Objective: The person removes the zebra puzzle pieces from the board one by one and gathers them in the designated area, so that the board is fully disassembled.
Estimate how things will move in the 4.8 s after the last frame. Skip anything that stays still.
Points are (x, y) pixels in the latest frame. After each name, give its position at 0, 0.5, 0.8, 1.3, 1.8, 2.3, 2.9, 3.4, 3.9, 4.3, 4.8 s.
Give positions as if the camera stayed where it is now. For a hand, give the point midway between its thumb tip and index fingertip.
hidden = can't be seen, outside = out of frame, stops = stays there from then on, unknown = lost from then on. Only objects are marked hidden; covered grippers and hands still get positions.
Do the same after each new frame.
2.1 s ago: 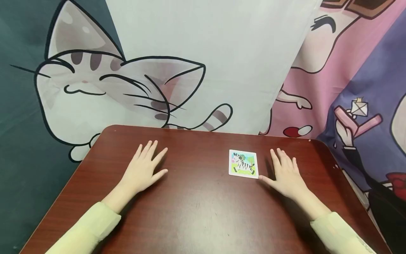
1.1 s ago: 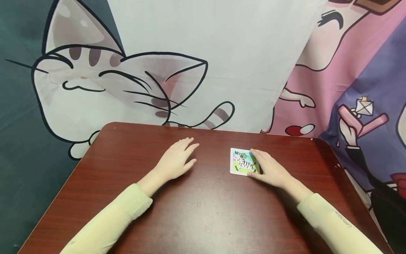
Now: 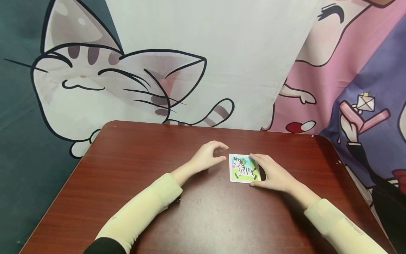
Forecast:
left hand: (227, 153) (234, 156) (235, 158) (235, 159) (235, 159) (236, 159) (236, 159) (236, 159) (236, 159) (236, 157) (235, 156)

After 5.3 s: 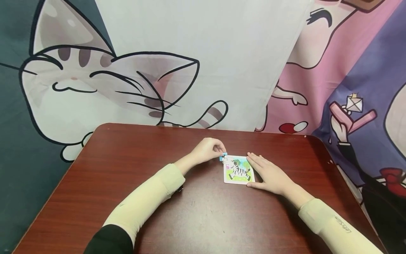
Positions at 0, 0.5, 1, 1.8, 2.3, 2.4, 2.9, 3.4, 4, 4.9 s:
blue corner puzzle piece with zebra ears: (223, 157) (201, 157) (178, 155) (169, 157) stops
left hand: (223, 154) (201, 154) (177, 152) (169, 154) (168, 154) (168, 154) (169, 154) (168, 153) (181, 148) (217, 153)

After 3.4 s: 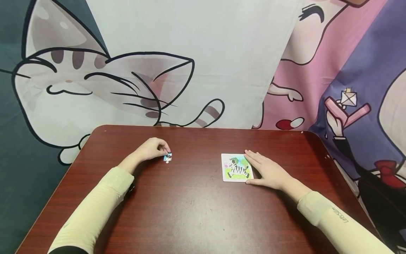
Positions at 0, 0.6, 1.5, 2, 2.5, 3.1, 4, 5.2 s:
left hand: (166, 153) (179, 147) (214, 152) (226, 156) (231, 158) stops

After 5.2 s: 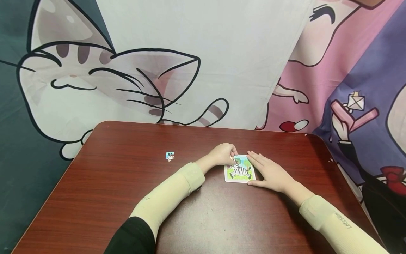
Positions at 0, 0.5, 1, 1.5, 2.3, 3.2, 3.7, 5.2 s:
blue and dark green edge puzzle piece: (239, 160) (238, 160) (239, 160) (240, 160) (231, 158) (201, 155) (192, 156) (189, 156)
left hand: (236, 160) (236, 160) (238, 159) (238, 156) (230, 155) (199, 151) (189, 152) (184, 153)

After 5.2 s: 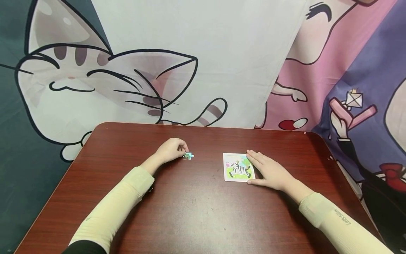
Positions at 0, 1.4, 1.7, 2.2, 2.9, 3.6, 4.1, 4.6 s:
left hand: (183, 153) (213, 152) (224, 154) (238, 155) (242, 158) stops

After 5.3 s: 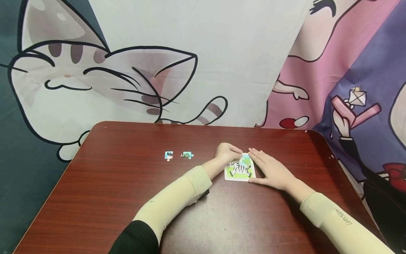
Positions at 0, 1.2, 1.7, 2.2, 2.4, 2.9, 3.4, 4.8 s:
light blue and green corner puzzle piece: (246, 159) (246, 159) (246, 159) (247, 159) (247, 159) (247, 159) (244, 153) (207, 155)
left hand: (242, 156) (243, 155) (245, 154) (246, 153) (247, 154) (247, 155) (242, 152) (205, 152)

